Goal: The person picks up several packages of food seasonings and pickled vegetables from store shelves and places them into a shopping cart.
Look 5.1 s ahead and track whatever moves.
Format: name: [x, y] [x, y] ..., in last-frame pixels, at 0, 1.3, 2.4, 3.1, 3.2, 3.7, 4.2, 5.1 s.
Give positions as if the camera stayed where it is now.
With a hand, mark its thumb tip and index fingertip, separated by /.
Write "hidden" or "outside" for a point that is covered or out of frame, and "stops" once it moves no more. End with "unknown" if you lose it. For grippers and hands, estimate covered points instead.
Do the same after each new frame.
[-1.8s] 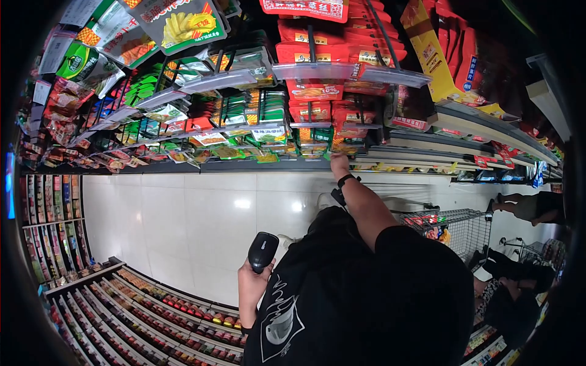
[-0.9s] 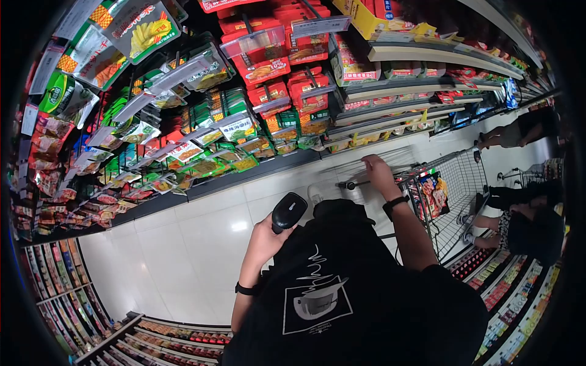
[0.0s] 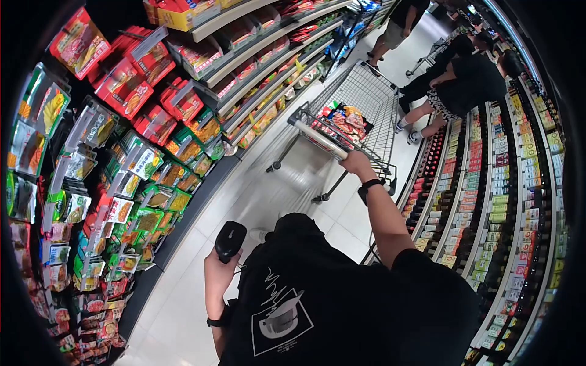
black handheld barcode scanner: [230, 240] [300, 314] [286, 360] outside outside outside outside outside
metal wire shopping cart: [353, 121] [363, 164] [316, 265] [316, 266] [319, 265] [316, 271] [299, 278] [275, 282]
left hand: [240, 252]/[233, 246] [311, 321]/[304, 321] [297, 365]/[285, 359] outside outside outside outside outside
right hand: [341, 163]/[347, 160] [329, 199]/[328, 192] [300, 295]/[293, 278] [287, 296]/[279, 281] [287, 296]/[279, 280] [290, 295]/[279, 280] [275, 289]/[268, 275] [275, 290]/[279, 292]

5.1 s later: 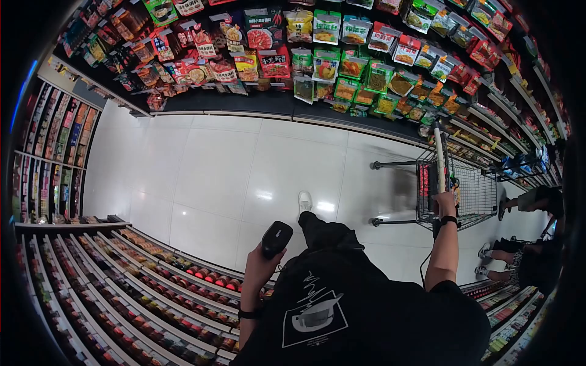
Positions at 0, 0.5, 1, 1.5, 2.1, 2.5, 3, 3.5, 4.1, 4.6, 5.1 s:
black handheld barcode scanner: [276, 239] [256, 168] [269, 147] [270, 128] [266, 122] [262, 132] [241, 138] [235, 142] [234, 145] [237, 147] [247, 148]
metal wire shopping cart: [453, 188] [447, 172] [438, 165] [420, 165] [399, 161] [393, 159] [388, 156] [389, 153] stops
left hand: [285, 251]/[276, 245] [264, 179]/[257, 176] [273, 158]/[267, 157] [269, 140]/[264, 136] [263, 135]/[262, 130] [259, 146]/[259, 139] [239, 150]/[239, 139] [232, 154]/[231, 145] [230, 157]/[229, 149] [235, 159]/[234, 152] [243, 160]/[242, 152]
right hand: [435, 197]/[435, 200] [429, 161]/[435, 168] [407, 157]/[413, 165] [363, 162]/[370, 166] [328, 156]/[332, 160] [326, 155]/[332, 160] [330, 142]/[340, 141] [335, 134]/[336, 136] [336, 131]/[336, 133] [336, 126]/[336, 130] [336, 124]/[337, 130]

